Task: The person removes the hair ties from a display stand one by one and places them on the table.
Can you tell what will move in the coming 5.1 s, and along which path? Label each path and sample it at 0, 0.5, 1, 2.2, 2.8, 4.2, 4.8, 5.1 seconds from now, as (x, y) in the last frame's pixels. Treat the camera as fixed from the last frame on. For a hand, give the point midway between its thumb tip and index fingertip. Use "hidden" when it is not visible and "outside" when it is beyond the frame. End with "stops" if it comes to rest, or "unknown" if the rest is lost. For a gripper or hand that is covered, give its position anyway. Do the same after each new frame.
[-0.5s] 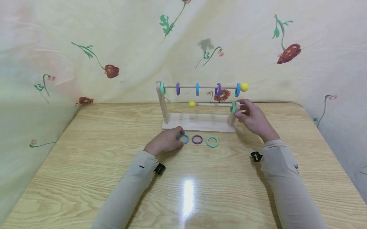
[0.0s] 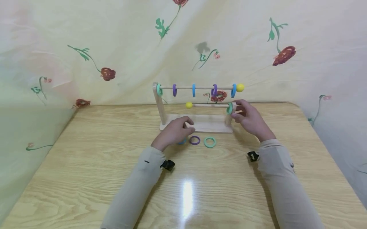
mint green hair tie: (230, 108) (230, 108) (229, 109) (205, 104) (194, 103) (186, 109) (170, 117) (164, 128)
left hand: (201, 127) (231, 110) (238, 110) (215, 107) (203, 106) (194, 103) (177, 109) (172, 122)

